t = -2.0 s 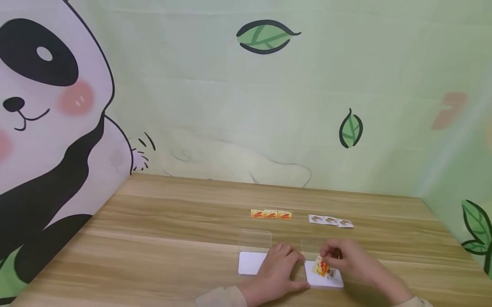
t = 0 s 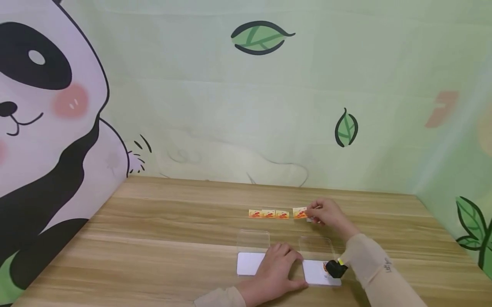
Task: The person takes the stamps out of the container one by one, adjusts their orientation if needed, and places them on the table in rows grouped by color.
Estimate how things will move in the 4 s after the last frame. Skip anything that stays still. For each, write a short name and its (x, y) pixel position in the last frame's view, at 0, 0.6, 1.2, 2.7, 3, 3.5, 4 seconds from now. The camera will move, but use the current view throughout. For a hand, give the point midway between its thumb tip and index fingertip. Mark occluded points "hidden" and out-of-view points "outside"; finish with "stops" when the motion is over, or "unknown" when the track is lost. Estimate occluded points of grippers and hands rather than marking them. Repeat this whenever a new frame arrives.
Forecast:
right hand: (299, 208) (295, 210) (296, 212) (301, 206) (302, 208) (308, 214) (312, 227)

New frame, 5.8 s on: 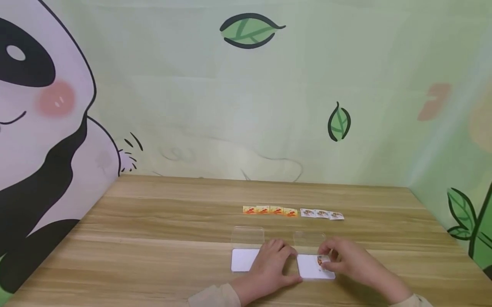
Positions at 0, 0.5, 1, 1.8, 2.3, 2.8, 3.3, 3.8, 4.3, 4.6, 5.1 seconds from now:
right hand: (311, 254) (310, 255) (311, 255) (310, 253) (310, 254) (310, 252) (310, 251) (313, 251) (316, 249) (318, 247) (321, 242)

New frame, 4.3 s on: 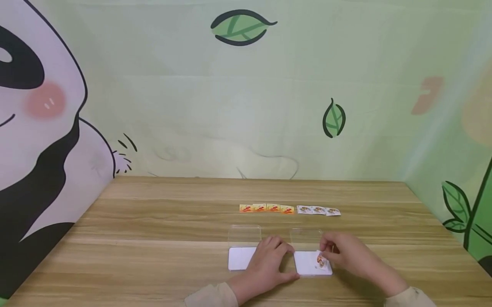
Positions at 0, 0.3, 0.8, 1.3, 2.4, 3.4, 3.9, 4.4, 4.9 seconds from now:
white stamp with orange-brown figure: (321, 261) (322, 259) (324, 253) (327, 244) (334, 219) (341, 207) (344, 207) (348, 209) (348, 210)
right hand: (313, 245) (315, 243) (317, 238) (321, 231) (329, 210) (335, 200) (339, 200) (344, 202) (344, 204)

